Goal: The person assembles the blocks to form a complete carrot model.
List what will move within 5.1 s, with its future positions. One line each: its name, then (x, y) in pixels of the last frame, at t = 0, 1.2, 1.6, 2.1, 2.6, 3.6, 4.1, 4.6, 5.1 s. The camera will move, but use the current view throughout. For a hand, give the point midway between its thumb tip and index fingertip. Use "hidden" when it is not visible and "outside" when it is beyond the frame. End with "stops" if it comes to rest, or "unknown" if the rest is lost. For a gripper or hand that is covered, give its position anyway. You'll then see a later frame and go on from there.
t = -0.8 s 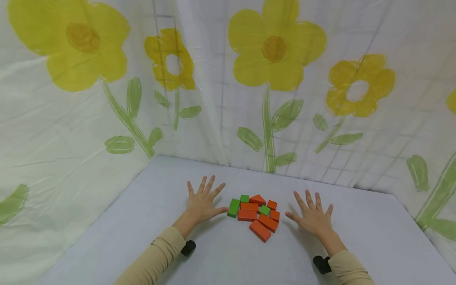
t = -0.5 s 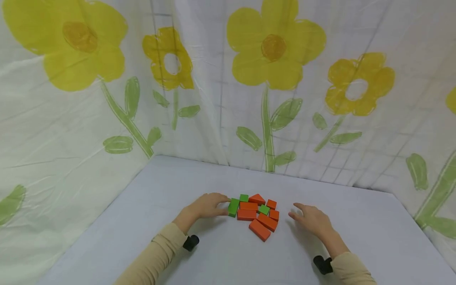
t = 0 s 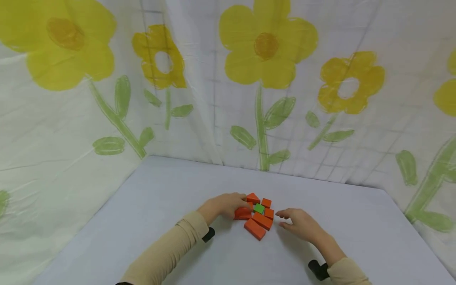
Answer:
orange rectangular block: (243, 214) (235, 226) (234, 231) (239, 233) stops
orange rectangular block: (255, 229) (255, 229) (255, 230) (268, 232) (261, 236) (251, 236) stops
left hand: (239, 214) (233, 228) (233, 233) (239, 233) stops
right hand: (275, 220) (252, 228) (252, 231) (261, 232) (255, 236) (250, 229) (259, 220) (258, 221) (260, 224)

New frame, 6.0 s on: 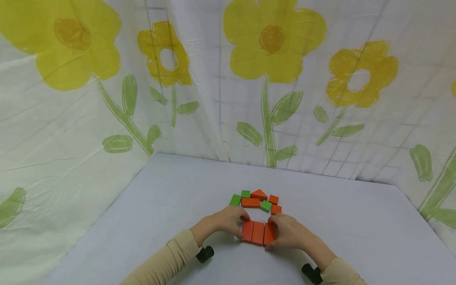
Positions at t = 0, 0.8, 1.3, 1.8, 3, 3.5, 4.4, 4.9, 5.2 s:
orange square block: (276, 210) (276, 210) (276, 210) (276, 210) (279, 212) (263, 236) (253, 247) stops
right hand: (263, 235) (262, 235) (264, 233) (265, 230) (275, 214) (259, 238) (251, 250) (258, 228) (276, 200)

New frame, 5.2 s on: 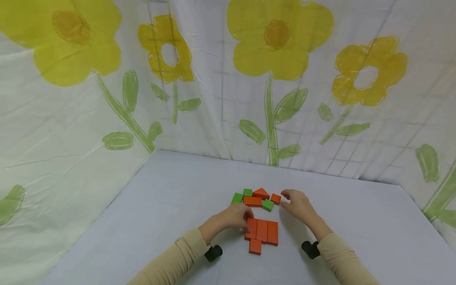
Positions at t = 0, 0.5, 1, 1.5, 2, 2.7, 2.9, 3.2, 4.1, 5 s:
orange rectangular block: (253, 201) (253, 201) (253, 201) (253, 201) (253, 201) (253, 201) (253, 201) (253, 201) (252, 201) (262, 259)
orange square block: (276, 199) (278, 199) (275, 222) (269, 261) (269, 258) (266, 247) stops
right hand: (278, 200) (276, 201) (275, 224) (266, 261) (265, 262) (263, 252) (262, 251) (262, 247) (253, 204) (260, 260)

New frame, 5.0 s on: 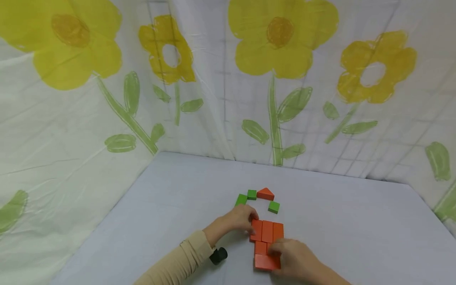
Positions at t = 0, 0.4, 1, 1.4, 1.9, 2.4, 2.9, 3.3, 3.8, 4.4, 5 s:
orange triangular block: (266, 193) (266, 193) (266, 193) (266, 193) (266, 193) (266, 193) (263, 194) (285, 200) (276, 233) (263, 278) (265, 275)
right hand: (266, 264) (261, 268) (262, 266) (263, 266) (263, 266) (262, 243) (264, 198) (282, 201) (274, 236) (258, 284) (257, 281)

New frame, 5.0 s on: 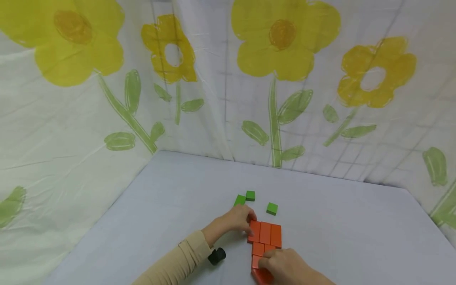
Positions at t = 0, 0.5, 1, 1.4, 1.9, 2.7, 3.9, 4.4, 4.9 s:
green rectangular block: (240, 201) (240, 201) (240, 201) (240, 201) (240, 201) (240, 201) (266, 216) stops
right hand: (255, 282) (256, 272) (267, 210) (265, 274) (271, 274) (254, 202) (266, 218) (265, 216) (273, 203)

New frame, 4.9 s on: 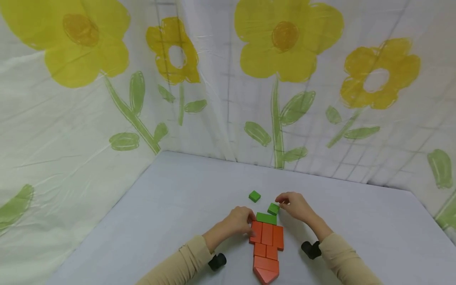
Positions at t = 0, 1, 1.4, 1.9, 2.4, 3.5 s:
green square block: (274, 209) (256, 206) stops
green square block: (254, 196) (254, 196) (254, 196) (255, 197) (268, 196) (280, 214)
right hand: (275, 203) (253, 207) (254, 202) (256, 196) (267, 198) (279, 217)

